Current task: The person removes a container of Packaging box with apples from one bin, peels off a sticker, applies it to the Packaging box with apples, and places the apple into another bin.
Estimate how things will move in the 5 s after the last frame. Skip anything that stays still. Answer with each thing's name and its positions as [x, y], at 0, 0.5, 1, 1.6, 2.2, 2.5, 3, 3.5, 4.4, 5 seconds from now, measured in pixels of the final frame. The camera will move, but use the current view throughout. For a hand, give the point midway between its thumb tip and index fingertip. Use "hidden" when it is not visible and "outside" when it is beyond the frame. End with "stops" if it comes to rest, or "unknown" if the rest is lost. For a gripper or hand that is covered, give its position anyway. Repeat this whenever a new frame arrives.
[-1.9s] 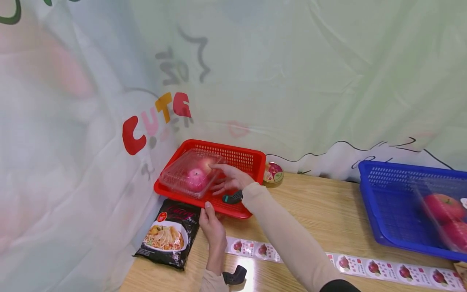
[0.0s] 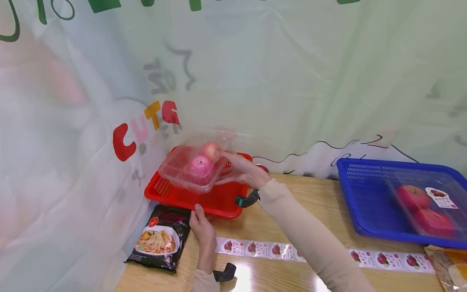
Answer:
clear plastic box with two apples: [197, 163] [220, 163] [246, 166] [271, 178] [296, 203] [296, 208] [297, 208] [296, 209] [298, 207] [294, 204]
left hand: [213, 205] [213, 205] [214, 209] [214, 208] [214, 208] [214, 209] [213, 221] [252, 229] [274, 233] [250, 227]
right hand: [230, 152] [258, 151] [287, 156] [314, 174] [333, 205] [333, 212] [335, 219] [322, 218] [317, 234] [310, 234]

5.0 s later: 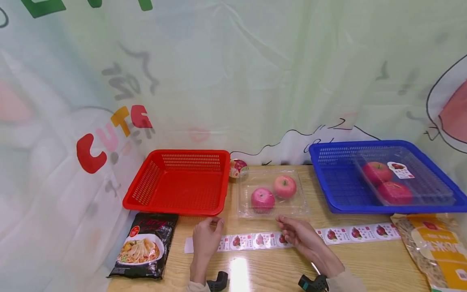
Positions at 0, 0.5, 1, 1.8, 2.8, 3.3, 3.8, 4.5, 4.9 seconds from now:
fruit label sticker: [223, 243] [223, 243] [223, 243] [217, 242] [220, 238] [222, 237] [218, 235] [222, 232] [225, 227]
left hand: [233, 221] [210, 229] [209, 239] [216, 231] [221, 232] stops
right hand: [289, 219] [261, 231] [250, 234] [246, 233] [232, 238] [229, 238] [228, 238] [233, 234] [240, 226]

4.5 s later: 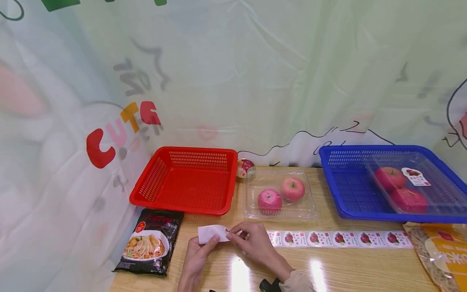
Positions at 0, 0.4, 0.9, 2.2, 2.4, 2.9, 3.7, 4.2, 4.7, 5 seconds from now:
fruit label sticker: [228, 233] [232, 228] [236, 224] [242, 217] [242, 217] [253, 209] [273, 183] [274, 184] stops
left hand: [230, 233] [228, 234] [221, 231] [246, 221] [246, 221] [255, 210] [271, 185] [274, 185] stops
right hand: [239, 234] [246, 227] [251, 220] [249, 226] [254, 222] [270, 210] [293, 185] [296, 186] [297, 189] [297, 185]

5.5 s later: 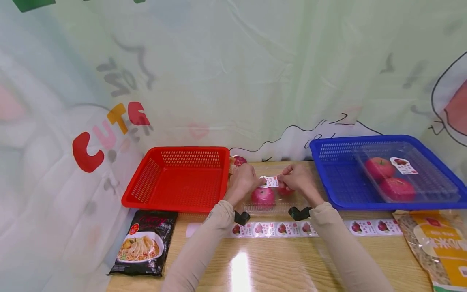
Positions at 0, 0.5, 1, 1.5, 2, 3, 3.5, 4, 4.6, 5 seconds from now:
clear plastic box with two apples: [273, 191] [273, 191] [273, 191] [273, 191] [272, 189] [273, 180] [303, 165] [339, 164] [356, 164] [358, 163]
fruit label sticker: [269, 182] [269, 181] [267, 181] [267, 181] [267, 180] [273, 169] [299, 150] [335, 146] [358, 150] [359, 150]
left hand: [271, 182] [268, 182] [284, 212] [282, 206] [281, 202] [273, 190] [291, 169] [317, 161] [337, 160] [340, 158]
right hand: [291, 176] [341, 168] [436, 203] [415, 207] [409, 205] [411, 206] stops

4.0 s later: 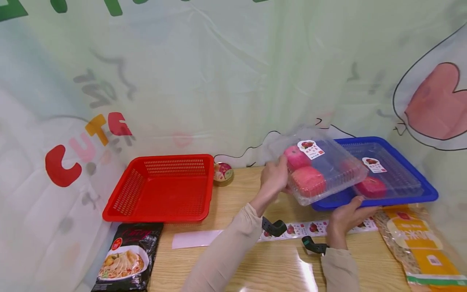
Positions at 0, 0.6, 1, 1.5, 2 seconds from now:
clear plastic box with two apples: [315, 165] [331, 165] [333, 164] [339, 169] [336, 171]
fruit label sticker: [311, 149] [332, 152] [333, 152] [340, 156] [335, 160]
left hand: [296, 164] [314, 162] [318, 160] [322, 159] [318, 167]

